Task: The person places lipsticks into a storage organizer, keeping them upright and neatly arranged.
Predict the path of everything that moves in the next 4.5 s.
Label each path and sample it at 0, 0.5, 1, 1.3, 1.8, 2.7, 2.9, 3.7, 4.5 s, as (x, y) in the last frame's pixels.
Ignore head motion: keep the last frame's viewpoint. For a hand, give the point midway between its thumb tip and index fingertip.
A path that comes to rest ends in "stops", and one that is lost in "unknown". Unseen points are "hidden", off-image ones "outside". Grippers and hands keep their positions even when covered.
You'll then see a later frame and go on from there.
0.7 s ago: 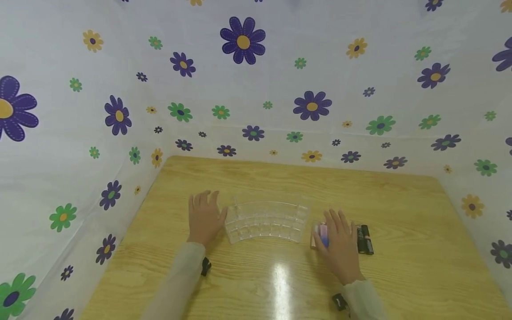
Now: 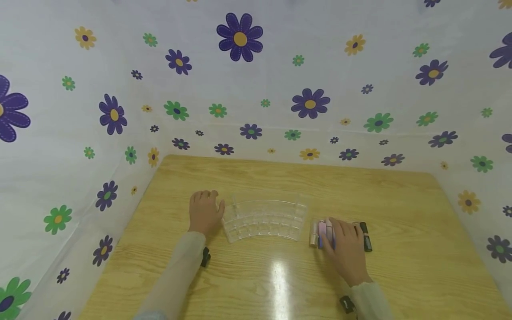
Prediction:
right hand: (313, 223) (315, 222) (316, 223) (316, 223) (316, 223) (318, 226) (322, 227) (351, 228) (351, 228)

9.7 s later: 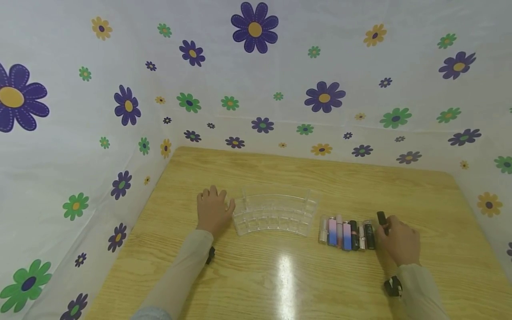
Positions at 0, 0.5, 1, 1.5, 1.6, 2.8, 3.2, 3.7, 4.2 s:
black lipstick with gold band: (384, 223) (387, 224) (386, 215) (359, 204) (356, 203) (307, 208) stops
right hand: (367, 222) (369, 223) (366, 214) (343, 203) (339, 203) (296, 205) (296, 207) (301, 207) (304, 207)

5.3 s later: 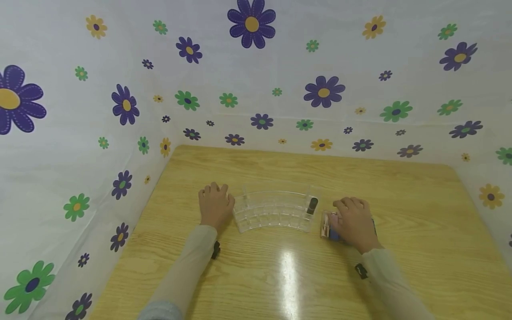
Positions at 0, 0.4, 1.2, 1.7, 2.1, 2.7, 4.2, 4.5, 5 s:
dark lipstick with clear cap: (371, 231) (371, 231) (371, 231) (371, 231) (371, 231) (372, 228) (375, 221) (375, 221) (376, 216)
right hand: (319, 207) (341, 213) (368, 220) (364, 220) (360, 221) (358, 223) (359, 217) stops

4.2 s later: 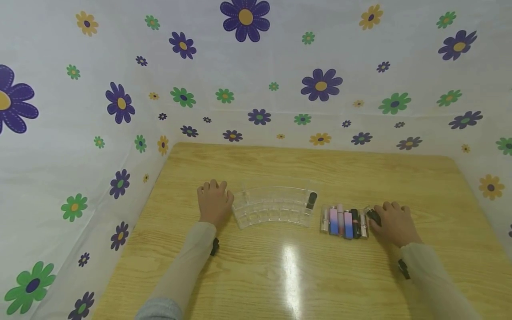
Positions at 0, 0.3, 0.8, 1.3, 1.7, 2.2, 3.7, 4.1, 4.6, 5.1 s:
dark lipstick with clear cap: (373, 215) (373, 215) (374, 211) (365, 205) (357, 203) (349, 204) (301, 201) stops
right hand: (358, 211) (359, 211) (359, 209) (351, 204) (343, 201) (334, 201) (290, 199) (289, 195) stops

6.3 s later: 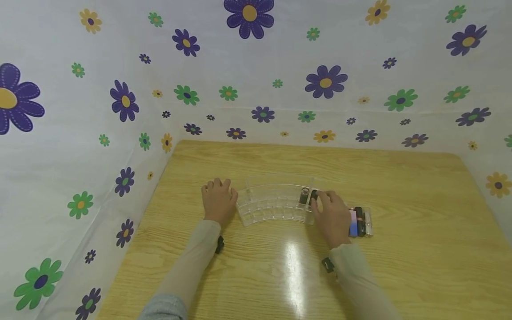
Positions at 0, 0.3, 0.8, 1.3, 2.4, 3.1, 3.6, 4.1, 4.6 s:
slim pale pink and silver lipstick: (368, 222) (368, 222) (368, 222) (368, 222) (368, 222) (368, 217) (369, 217) (368, 213) (369, 210)
right hand: (304, 194) (304, 193) (315, 194) (344, 202) (356, 214) (356, 218) (356, 217) (357, 213) (356, 211)

